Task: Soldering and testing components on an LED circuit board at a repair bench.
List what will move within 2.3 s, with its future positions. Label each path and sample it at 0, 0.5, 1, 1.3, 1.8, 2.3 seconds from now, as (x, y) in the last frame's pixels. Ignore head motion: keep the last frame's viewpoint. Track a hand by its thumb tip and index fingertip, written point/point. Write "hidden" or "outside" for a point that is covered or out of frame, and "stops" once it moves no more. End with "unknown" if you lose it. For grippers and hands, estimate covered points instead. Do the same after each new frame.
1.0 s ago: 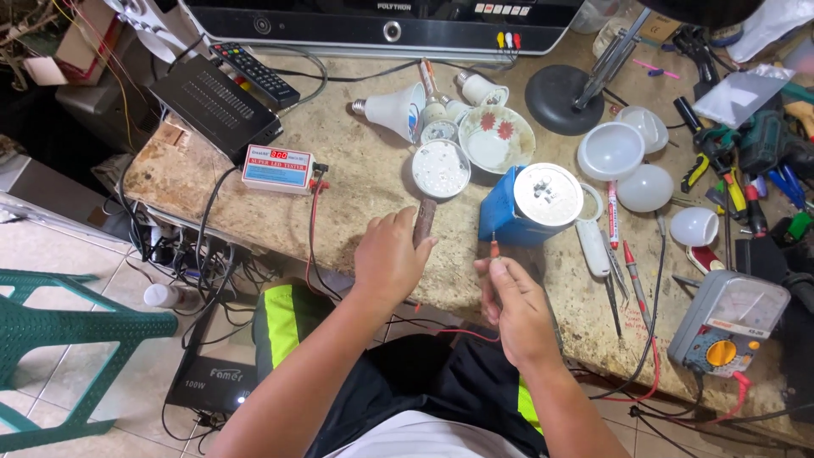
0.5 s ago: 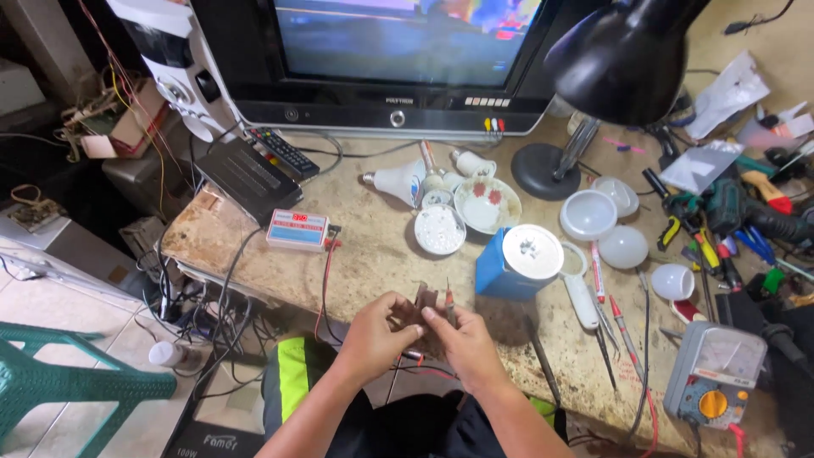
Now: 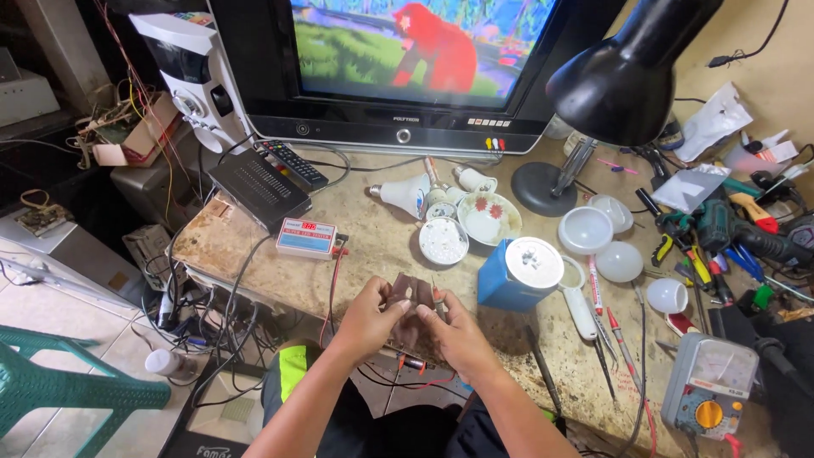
brown folded sandpaper piece: (410, 305) (394, 298) (388, 293) stops
red test probe with thin red lead: (440, 309) (434, 299) (426, 316) (409, 316) (408, 319) (403, 326)
left hand: (405, 302)/(389, 303) (387, 299)/(387, 277) (393, 319)/(391, 304) (390, 331)/(393, 303) (382, 332)/(388, 303) (382, 333)/(389, 303)
right hand: (421, 305)/(425, 304) (411, 318)/(419, 299) (429, 316)/(425, 313) (413, 322)/(411, 315) (413, 320)/(413, 318) (408, 325)/(412, 324)

